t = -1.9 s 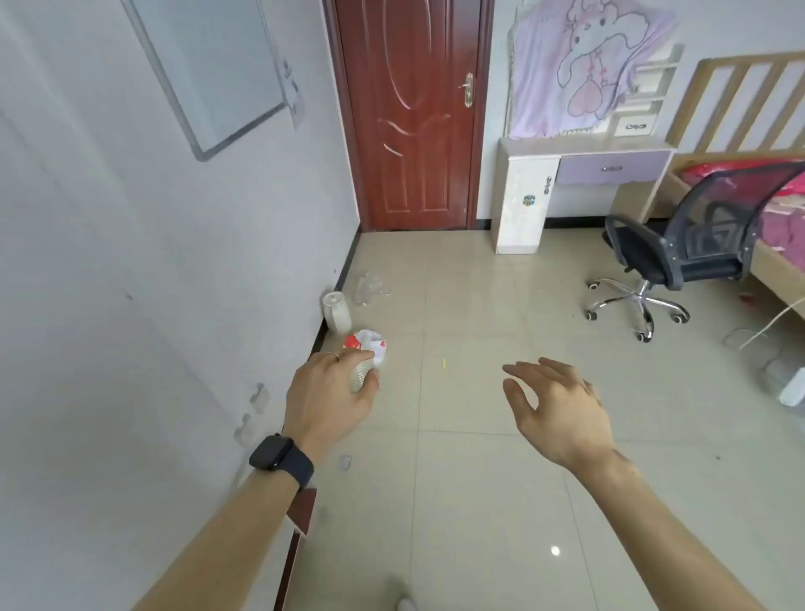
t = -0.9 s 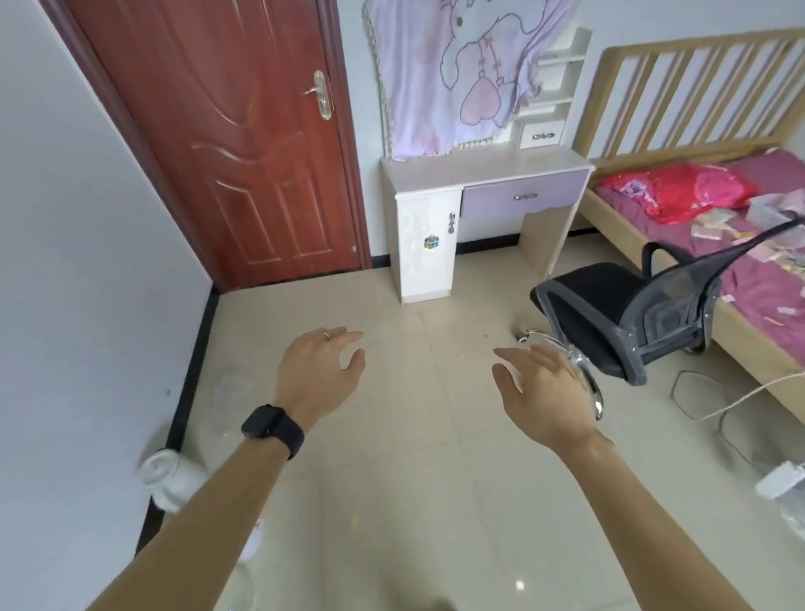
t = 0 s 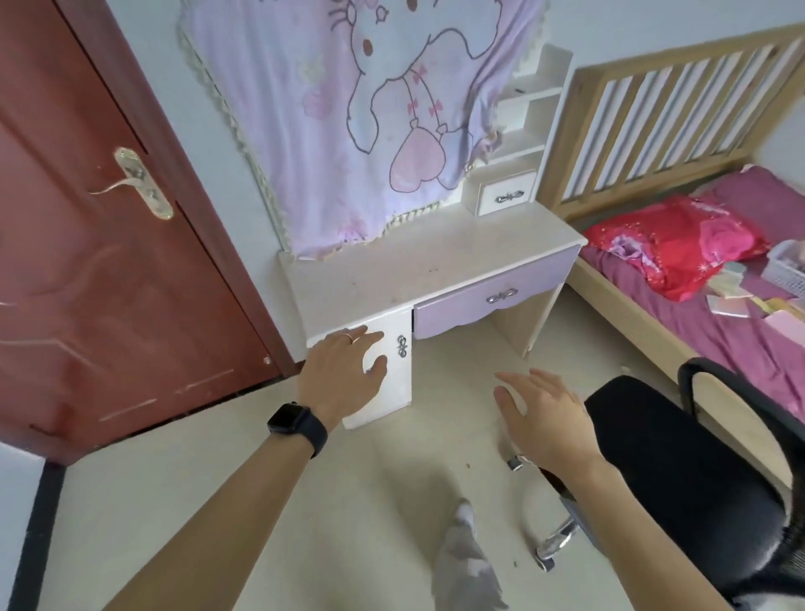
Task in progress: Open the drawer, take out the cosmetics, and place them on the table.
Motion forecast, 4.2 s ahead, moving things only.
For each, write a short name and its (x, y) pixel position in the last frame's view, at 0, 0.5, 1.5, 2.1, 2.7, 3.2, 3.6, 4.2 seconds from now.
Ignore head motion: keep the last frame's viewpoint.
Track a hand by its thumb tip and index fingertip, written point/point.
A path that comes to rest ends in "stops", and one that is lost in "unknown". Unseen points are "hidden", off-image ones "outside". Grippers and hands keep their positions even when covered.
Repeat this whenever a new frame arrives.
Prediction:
wide drawer with lavender front: (499, 295) (499, 295) (516, 285) (514, 299) (514, 301) (519, 313) (519, 327) (516, 324)
left hand: (380, 356)/(379, 331) (408, 258)/(407, 250) (465, 273)/(463, 257) stops
right hand: (503, 389)/(498, 373) (490, 267)/(487, 267) (496, 269)/(493, 291) (508, 280)/(501, 301) (511, 296)/(542, 285) (521, 315)/(554, 304) (525, 328)/(556, 319) (517, 324)/(549, 314)

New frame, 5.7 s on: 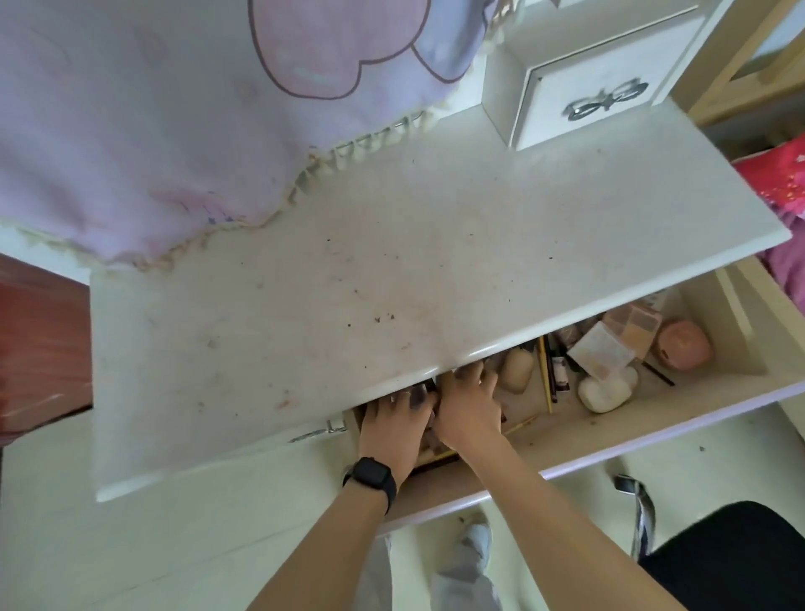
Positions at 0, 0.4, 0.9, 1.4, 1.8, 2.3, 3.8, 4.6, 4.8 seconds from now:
rectangular mirrored silver palette: hidden (417, 407) (291, 403) (124, 279) (135, 289) (143, 290) (132, 301) stops
square silvery white compact: hidden hidden (438, 407) (211, 284) (191, 273) (193, 273) (206, 269) stops
pink tube and black-capped white tube pair: hidden hidden hidden hidden hidden hidden (473, 403) (372, 288) (366, 237)
dark navy lipstick: (485, 430) (485, 430) (485, 430) (485, 430) (485, 430) (485, 430) (479, 435) (579, 349) (496, 262)
yellow makeup brush: (481, 448) (481, 448) (481, 448) (481, 448) (481, 448) (481, 448) (458, 457) (517, 307) (458, 238)
left hand: (419, 461)/(420, 420) (417, 476)/(426, 421) (335, 406)/(328, 339) (156, 308)/(177, 270) (168, 309)/(162, 266) (168, 319)/(156, 264) (448, 429)/(452, 420) (385, 288)/(384, 297) (380, 237)/(368, 247)
right hand: (440, 406)/(447, 371) (456, 424)/(460, 380) (424, 404)/(406, 391) (195, 270)/(197, 254) (176, 286)/(195, 249) (175, 295)/(188, 241) (486, 446)/(495, 436) (544, 345)/(542, 351) (479, 254)/(481, 258)

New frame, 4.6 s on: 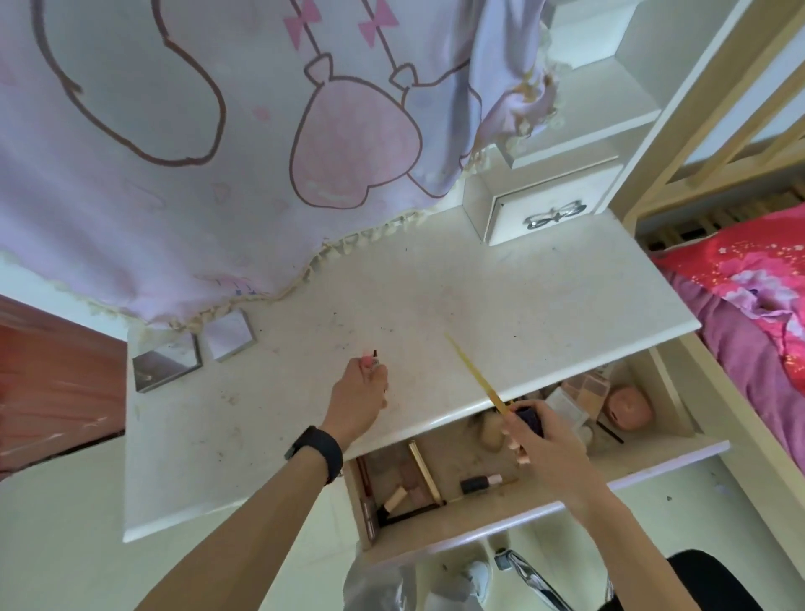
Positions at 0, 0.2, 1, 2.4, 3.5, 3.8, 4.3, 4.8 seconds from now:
pink tube and black-capped white tube pair: (370, 360) (366, 314) (382, 276) (395, 274) stops
dark navy lipstick: (528, 420) (469, 345) hidden (409, 267) stops
yellow makeup brush: (484, 382) (439, 320) (398, 248) (327, 380) (335, 390) stops
beige foundation bottle with round black cap: (492, 428) (492, 428) (492, 428) (492, 428) (498, 415) (499, 419) (499, 450) (320, 323)
white oval bottle with clear cap: (584, 435) (584, 435) (584, 435) (584, 435) (559, 446) (548, 446) (554, 457) (405, 375)
left hand: (381, 363)/(379, 368) (377, 316)/(367, 321) (384, 281)/(369, 246) (292, 390)/(272, 357) (513, 441)/(485, 404) (505, 442)/(484, 405) (515, 471)/(502, 445) (343, 333)/(327, 321)
right hand: (503, 416)/(502, 420) (455, 338)/(457, 341) (403, 251)/(402, 261) (323, 386)/(337, 388) (570, 465)/(592, 443) (557, 452)/(593, 418) (552, 472)/(561, 453) (398, 388)/(406, 363)

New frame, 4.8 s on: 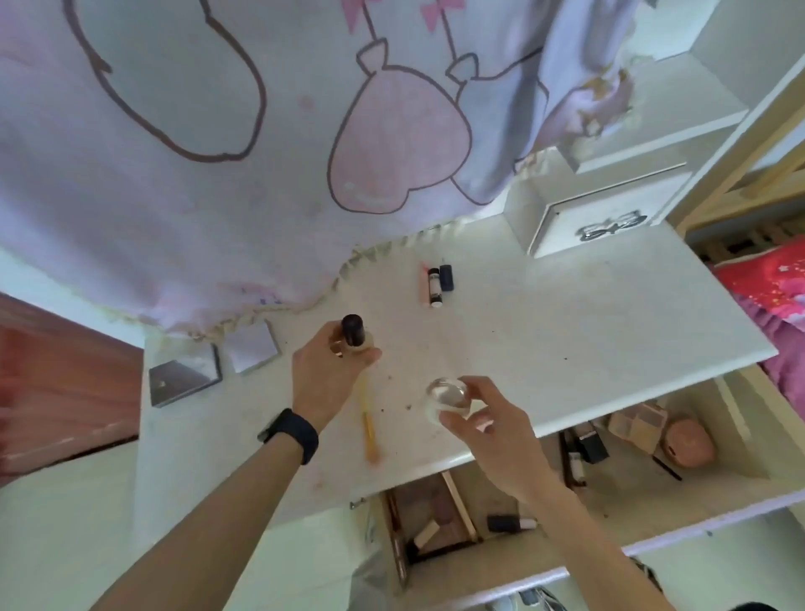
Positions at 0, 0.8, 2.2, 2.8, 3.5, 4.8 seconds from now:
beige foundation bottle with round black cap: (353, 338) (360, 271) (358, 264) stops
white oval bottle with clear cap: (448, 399) (373, 301) stops
tan eyeshadow palette: (638, 426) (638, 426) (638, 426) (645, 430) (544, 499) (182, 426)
round pink compact: (689, 442) (689, 442) (689, 442) (675, 445) (617, 501) (223, 409)
left hand: (379, 350)/(362, 336) (364, 283)/(359, 272) (627, 491)/(637, 463) (595, 448)/(631, 407) (558, 546)/(526, 451) (180, 458)/(172, 396)
right hand: (443, 415)/(452, 387) (373, 314)/(375, 294) (673, 511)/(681, 483) (684, 469)/(682, 435) (616, 526)/(598, 464) (214, 441)/(241, 379)

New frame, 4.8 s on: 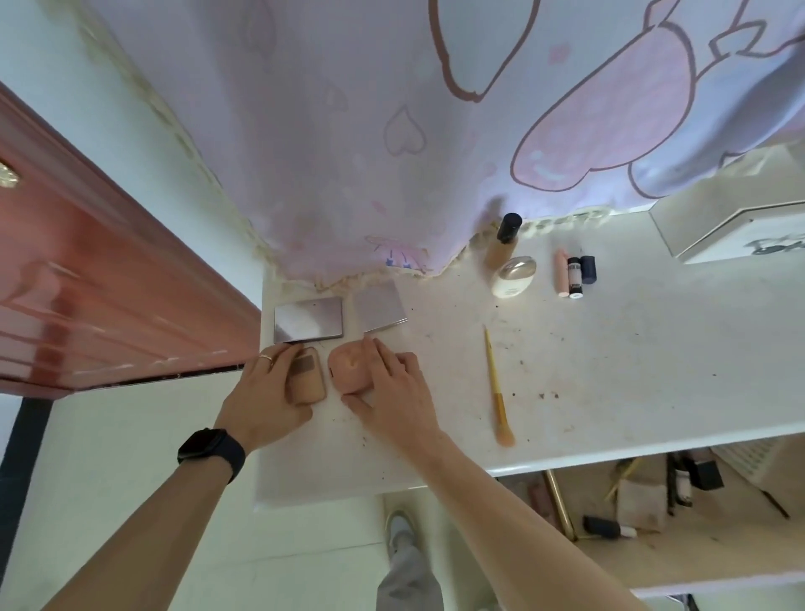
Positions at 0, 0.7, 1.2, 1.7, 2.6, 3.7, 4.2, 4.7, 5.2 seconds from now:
dark navy lipstick: (589, 268) (589, 268) (589, 268) (589, 268) (589, 268) (589, 268) (589, 268) (589, 268) (612, 277)
translucent square case: (642, 505) (642, 505) (642, 505) (624, 484) (578, 432) (409, 356) stops
slim gold tube: (558, 504) (558, 504) (558, 504) (534, 471) (476, 389) (369, 342) (583, 272) (555, 249) (550, 264)
left hand: (305, 407)/(298, 344) (392, 440)/(379, 387) (560, 532)/(580, 490) (566, 506)/(562, 494) (490, 403)/(487, 409) (390, 342)/(391, 367) (599, 280)/(573, 294) (582, 266)/(540, 258) (630, 275)/(613, 246)
right hand: (344, 397)/(371, 339) (421, 441)/(426, 388) (644, 552)/(637, 517) (634, 517)/(637, 484) (589, 443)/(590, 440) (448, 353)/(459, 341) (641, 381)/(660, 356) stops

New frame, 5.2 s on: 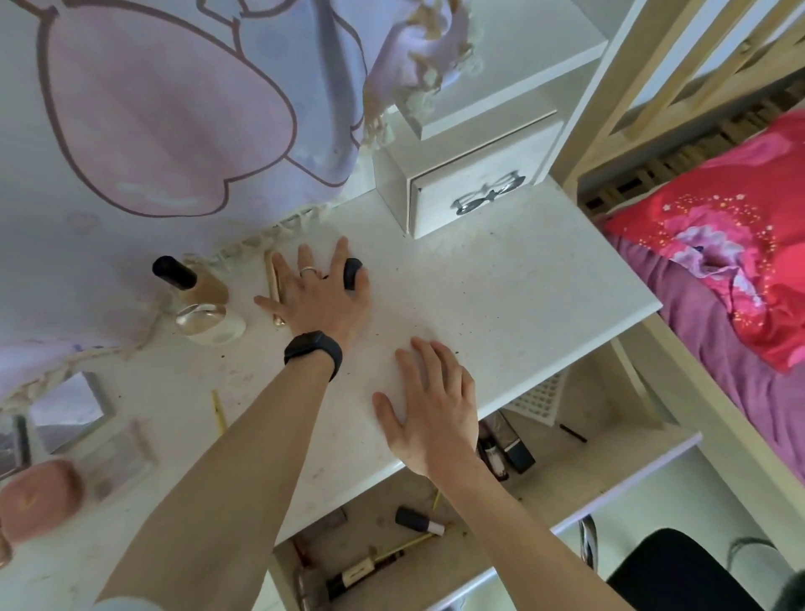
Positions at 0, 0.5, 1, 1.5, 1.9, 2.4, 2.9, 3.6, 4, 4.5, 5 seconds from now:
dark navy lipstick: (352, 273) (333, 278) stops
thin black makeup pencil: (481, 455) (481, 455) (481, 455) (481, 455) (485, 432) (504, 434) (456, 422) (373, 250) (370, 254) (362, 268) (362, 268)
small white tube with black cap: (494, 461) (494, 461) (494, 461) (494, 461) (484, 453) (466, 441) (442, 423) hidden hidden (346, 277) (346, 277)
foundation bottle with square black cap: (509, 442) (509, 442) (509, 442) (508, 432) (571, 476) (582, 476) (600, 457) (434, 355) (437, 359) (313, 362) (234, 362)
left hand: (357, 271)/(339, 242) (357, 288)/(338, 251) (467, 520)/(470, 491) (445, 488)/(455, 463) (515, 485)/(502, 466) (487, 464)/(494, 442) (463, 427)/(460, 401) (364, 269)/(347, 248) (363, 275)/(346, 259) (198, 356)/(198, 345) (188, 382)/(171, 343)
right hand: (380, 390)/(402, 347) (384, 390)/(400, 347) (532, 470)/(540, 449) (516, 458)/(535, 442) (565, 480)/(582, 475) (576, 477)/(591, 478) (582, 448)/(596, 438) (405, 366)/(424, 344) (416, 374)/(429, 349) (285, 388)/(309, 362) (212, 392)/(236, 350)

